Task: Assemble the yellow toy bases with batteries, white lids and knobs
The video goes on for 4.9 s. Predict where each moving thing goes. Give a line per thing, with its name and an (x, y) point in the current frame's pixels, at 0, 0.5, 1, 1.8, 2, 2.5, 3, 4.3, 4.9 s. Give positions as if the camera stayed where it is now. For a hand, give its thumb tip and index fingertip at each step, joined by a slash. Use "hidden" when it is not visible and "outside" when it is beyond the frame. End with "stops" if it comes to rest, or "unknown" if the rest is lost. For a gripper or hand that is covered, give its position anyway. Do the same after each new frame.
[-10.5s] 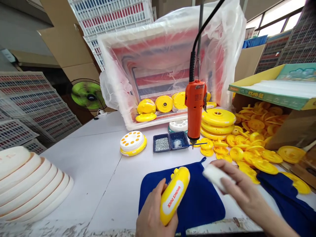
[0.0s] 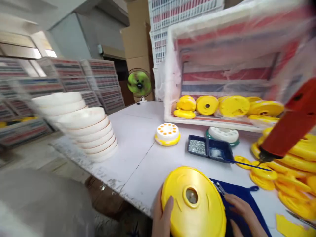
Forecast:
yellow round toy base: (194, 203) hidden hidden (197, 217) (197, 217) (198, 218) (197, 216) (197, 218) (198, 219)
dark blue AA battery: hidden (209, 184) (223, 190) (210, 223) (201, 223) (200, 221) (193, 217) (202, 217) hidden

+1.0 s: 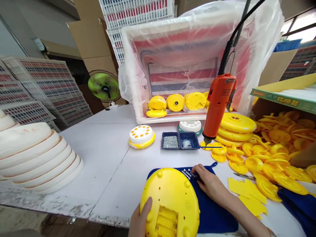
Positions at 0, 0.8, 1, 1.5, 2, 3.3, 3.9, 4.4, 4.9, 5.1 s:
dark blue AA battery: (196, 176) (187, 210) (180, 214) (181, 212) (174, 212) (181, 208) hidden hidden hidden (170, 209)
right hand: (202, 180)/(193, 174) (191, 207)/(186, 205) (182, 219)/(178, 218) (179, 220)/(179, 221) (179, 214)/(179, 219) (171, 220)/(168, 224) (169, 218)/(167, 222) (167, 222)/(168, 230) (171, 219)/(171, 225) (171, 218)/(172, 228)

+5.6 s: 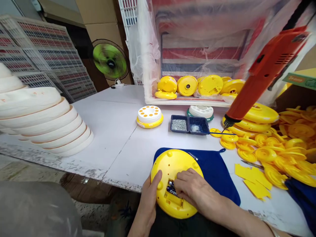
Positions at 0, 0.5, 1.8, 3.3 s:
dark blue AA battery: (193, 157) (193, 154) (178, 200) (169, 203)
right hand: (177, 192)/(181, 200) (196, 157)/(193, 156) (184, 203)/(186, 207) (183, 214)/(180, 212)

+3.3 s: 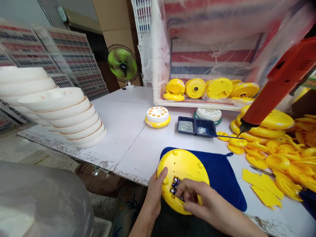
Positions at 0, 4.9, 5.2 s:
yellow round toy base: (183, 180) (197, 169) (197, 169)
thin blue brush: (228, 137) (220, 148) (221, 146)
left hand: (168, 165)/(171, 164) (167, 172)/(171, 169) (167, 172)/(172, 169)
right hand: (187, 205)/(185, 203) (242, 137)/(236, 145) (239, 137)/(234, 144)

